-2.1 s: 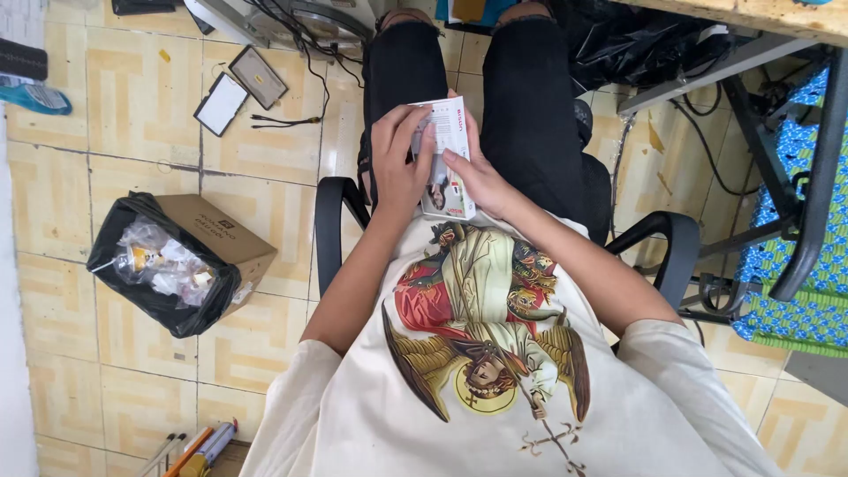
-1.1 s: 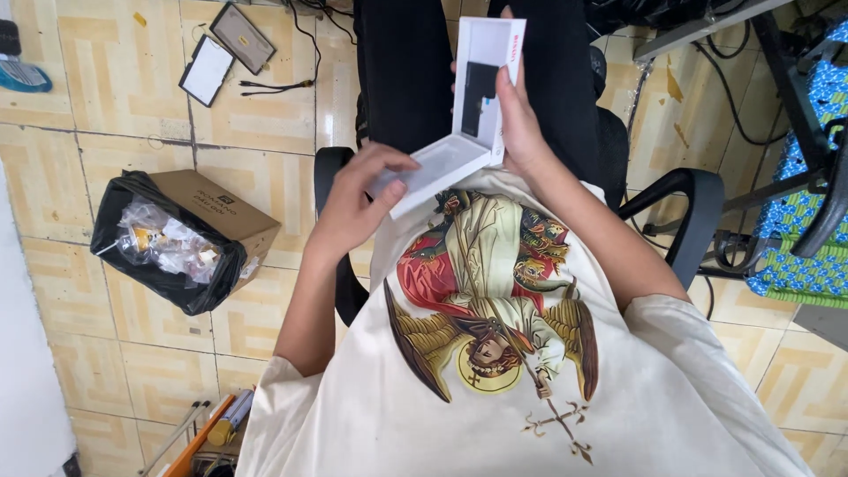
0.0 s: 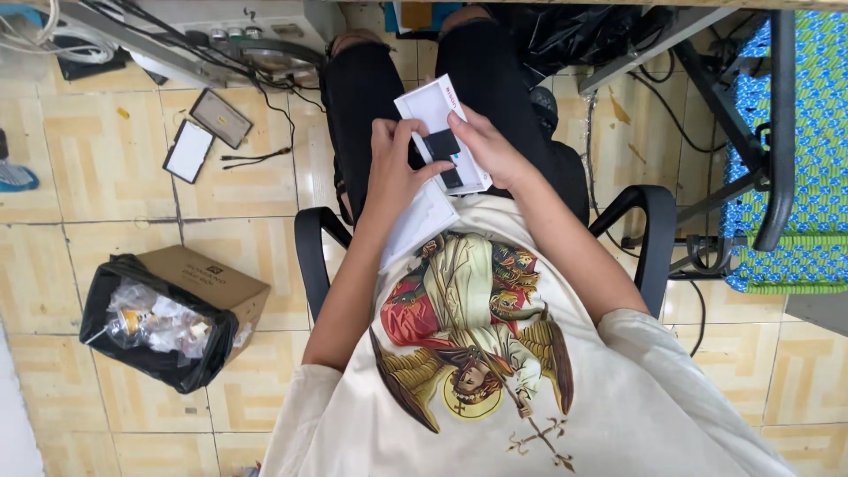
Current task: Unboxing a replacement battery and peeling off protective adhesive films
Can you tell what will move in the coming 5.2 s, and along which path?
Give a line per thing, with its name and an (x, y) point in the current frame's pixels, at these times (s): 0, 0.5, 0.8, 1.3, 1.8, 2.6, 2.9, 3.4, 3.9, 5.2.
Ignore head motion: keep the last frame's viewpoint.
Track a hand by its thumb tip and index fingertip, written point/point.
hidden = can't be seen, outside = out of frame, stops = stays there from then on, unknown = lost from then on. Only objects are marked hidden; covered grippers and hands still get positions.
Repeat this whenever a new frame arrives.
printed white box half with hang tab: (440, 130) (488, 158) (471, 169) (502, 149) stops
black L-shaped battery: (444, 154) (388, 113) (387, 111) (455, 128) (445, 121) (460, 148) (445, 146) (438, 140) (431, 129) (450, 130)
left hand: (450, 166)/(420, 134) (386, 115)/(375, 118) (391, 116)/(370, 125) (447, 147)/(443, 135) (430, 152)/(425, 139) (442, 172)/(442, 158) (432, 167)/(433, 160) (431, 156)/(435, 157) (422, 153)/(430, 151) (463, 173)/(437, 147)
right hand: (444, 117)/(434, 97) (480, 124)/(479, 109) (446, 133)/(441, 97) (458, 141)/(446, 100) (459, 143)/(458, 105) (476, 153)/(468, 142) (469, 149)/(463, 129) (452, 149)/(447, 113) (438, 176)/(441, 120) (474, 155)/(452, 122)

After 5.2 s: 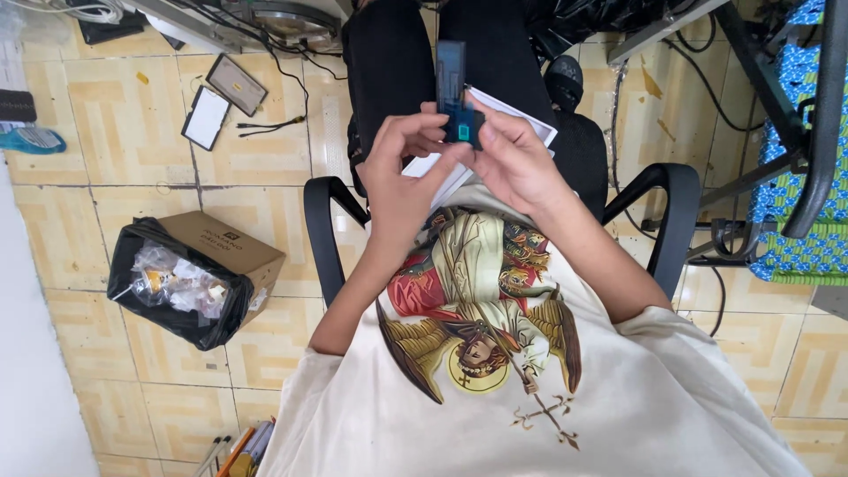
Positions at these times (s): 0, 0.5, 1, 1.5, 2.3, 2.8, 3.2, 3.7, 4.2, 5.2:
white box half with inner tray: (437, 179) (437, 179) (437, 179) (437, 179) (437, 179) (437, 179) (437, 179) (410, 178) (424, 173) (426, 173)
black L-shaped battery: (456, 101) (445, 121) (456, 133) (454, 150) (435, 160) (434, 159) (467, 143) (491, 129) (490, 142) (436, 105)
blue protective film: (454, 95) (439, 116) (453, 131) (439, 148) (388, 135) (355, 122) (252, 136) (380, 194) (399, 178) (401, 156)
left hand: (468, 146)/(440, 119) (479, 162)/(480, 121) (441, 148)/(468, 149) (434, 161)/(441, 162) (398, 132)/(386, 126) (333, 114)/(332, 112) (246, 125)/(235, 114) (394, 191)/(396, 165) (410, 168)/(408, 149) (419, 147)/(413, 124)
right hand: (480, 127)/(459, 92) (483, 147)/(457, 128) (497, 148)/(462, 130) (507, 155)/(464, 151) (433, 198)/(463, 127) (450, 206)/(452, 130) (507, 135)/(457, 117) (490, 138)/(490, 106) (483, 148)/(485, 144) (427, 123)/(449, 110)

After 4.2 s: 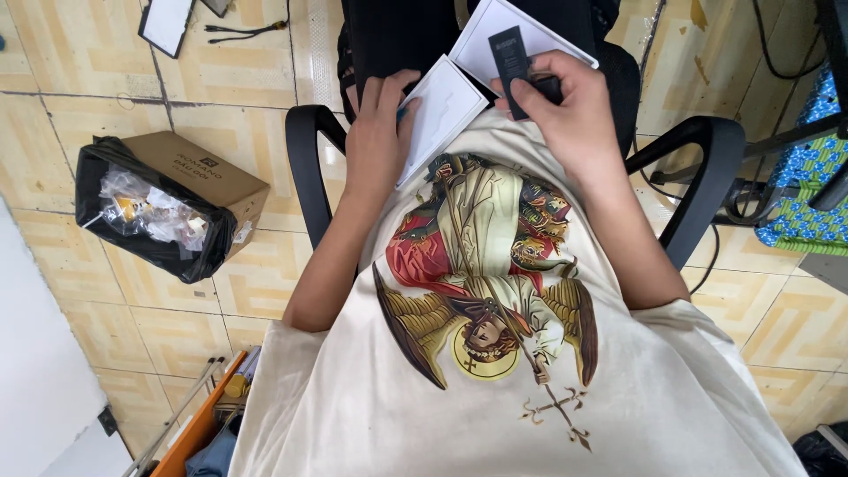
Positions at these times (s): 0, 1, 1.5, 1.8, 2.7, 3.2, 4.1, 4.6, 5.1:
printed white box half with hang tab: (523, 46) (523, 46) (523, 46) (523, 46) (523, 46) (523, 46) (507, 58) (521, 63) (474, 113)
white box half with inner tray: (437, 117) (439, 116) (437, 102) (425, 119) (386, 129) (413, 113) (413, 109) (409, 104) (381, 60)
black L-shaped battery: (519, 76) (454, 16) (437, 9) (438, 17) (423, 81) (447, 52) (526, 37) (590, 49) (544, 74)
blue protective film: (401, 113) (406, 85) (405, 66) (389, 61) (335, 128) (386, 88) (389, 73) (396, 104) outside
pink-purple adhesive strip sheet: hidden hidden hidden hidden (400, 135) (421, 117) (417, 115) (418, 125) outside
left hand: (415, 100)/(414, 76) (429, 75)/(423, 43) (422, 38)/(410, 30) (418, 27)/(396, 51) (375, 121)/(374, 99) (409, 138)/(408, 101) (408, 131)/(396, 74) (408, 139)/(407, 120) outside
right hand: (509, 82)/(513, 77) (440, 40)/(470, 25) (426, 27)/(455, 19) (424, 33)/(454, 22) (398, 118)/(431, 78) (423, 76)/(451, 52) (483, 51)/(500, 32) (559, 68)/(568, 51) (516, 107)/(504, 72)

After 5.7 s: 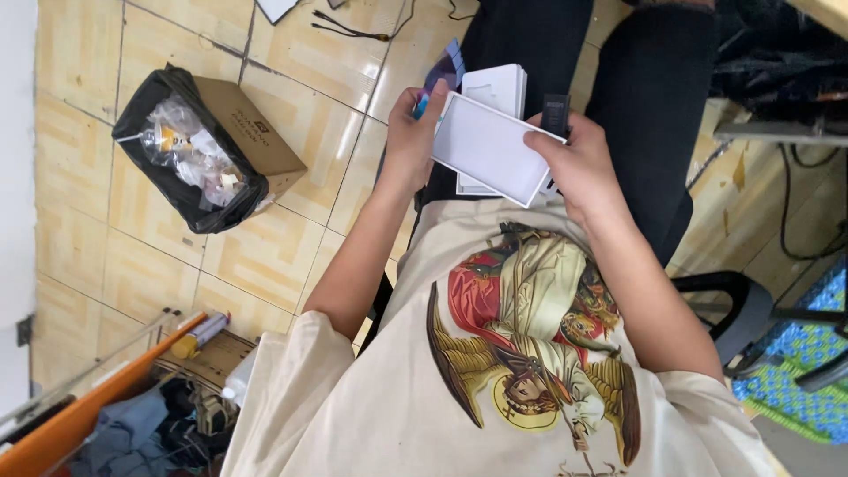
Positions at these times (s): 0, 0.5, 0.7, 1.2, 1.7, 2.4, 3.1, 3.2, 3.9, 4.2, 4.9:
printed white box half with hang tab: (492, 148) (354, 88) (357, 85) (359, 93) (369, 80) stops
white box half with inner tray: (493, 93) (359, 58) (364, 116) (335, 100) (325, 99) stops
black L-shaped battery: (555, 117) (373, 44) (373, 54) (392, 3) (513, 91) (745, 214) (771, 229) stops
blue protective film: (420, 105) (357, 96) (344, 94) (318, 91) (317, 100) (640, 211) (707, 254) (688, 297) (657, 297) (652, 276) (89, 258)
pink-purple adhesive strip sheet: (444, 72) (337, 67) (318, 67) (311, 109) (307, 113) (628, 160) outside outside (842, 330) (846, 341) (815, 301)
left hand: (439, 79)/(432, 104) (311, 62)/(328, 76) (328, 64)/(345, 77) (331, 91)/(326, 116) (324, 102)/(312, 118) (600, 176)/(585, 150) (780, 253)/(809, 215) (784, 306)/(820, 269) (793, 338)/outside (813, 320)/(837, 323) (163, 187)/(171, 181)
right hand: (529, 134)/(531, 124) (363, 65)/(369, 61) (368, 69)/(375, 64) (378, 8)/(386, 15) (508, 106)/(505, 85) (750, 225)/(816, 210) (839, 313)/outside (834, 321)/outside (793, 315)/(799, 312) (801, 317)/(809, 318) (720, 239)/(707, 210)

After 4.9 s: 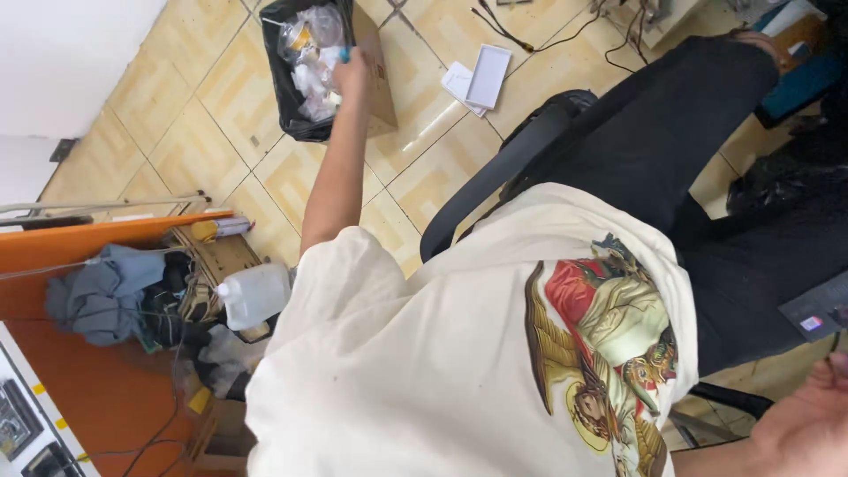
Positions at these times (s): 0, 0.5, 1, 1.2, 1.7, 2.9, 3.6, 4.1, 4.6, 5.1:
black L-shaped battery: (816, 311) (816, 311) (816, 311) (816, 311) (816, 311) (816, 311) (816, 311) (784, 324) (815, 303) (840, 358)
blue protective film: (343, 54) (405, 73) stops
left hand: (364, 55)/(372, 55) (427, 45)/(424, 46) (752, 227)/(788, 207) outside outside (348, 80)/(350, 79) outside outside outside outside

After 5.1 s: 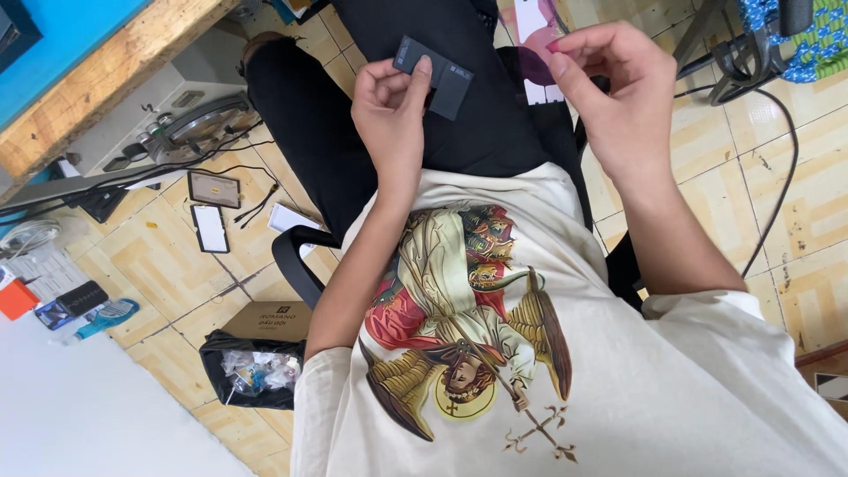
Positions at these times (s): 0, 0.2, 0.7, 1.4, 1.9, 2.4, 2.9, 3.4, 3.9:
black L-shaped battery: (435, 76) (452, 101) (455, 97) (455, 97) (459, 94) (462, 118) (454, 135) (455, 141) (460, 139)
pink-purple adhesive strip sheet: (535, 53) (521, 62) (480, 96) (460, 130) (529, 92) (485, 132) (472, 152) stops
left hand: (423, 64)/(401, 68) (439, 87)/(419, 111) (404, 120)/(420, 132) (461, 128)/(461, 126) (453, 102)/(414, 50) (444, 146)/(422, 96) (442, 176)/(414, 120) (445, 182)/(415, 124) (448, 180)/(418, 124)
right hand: (550, 56)/(557, 48) (544, 60)/(548, 58) (507, 93)/(505, 104) (487, 138)/(495, 108) (546, 92)/(562, 80) (508, 126)/(520, 104) (499, 146)/(514, 121) (494, 143)/(511, 122) (495, 139)/(508, 120)

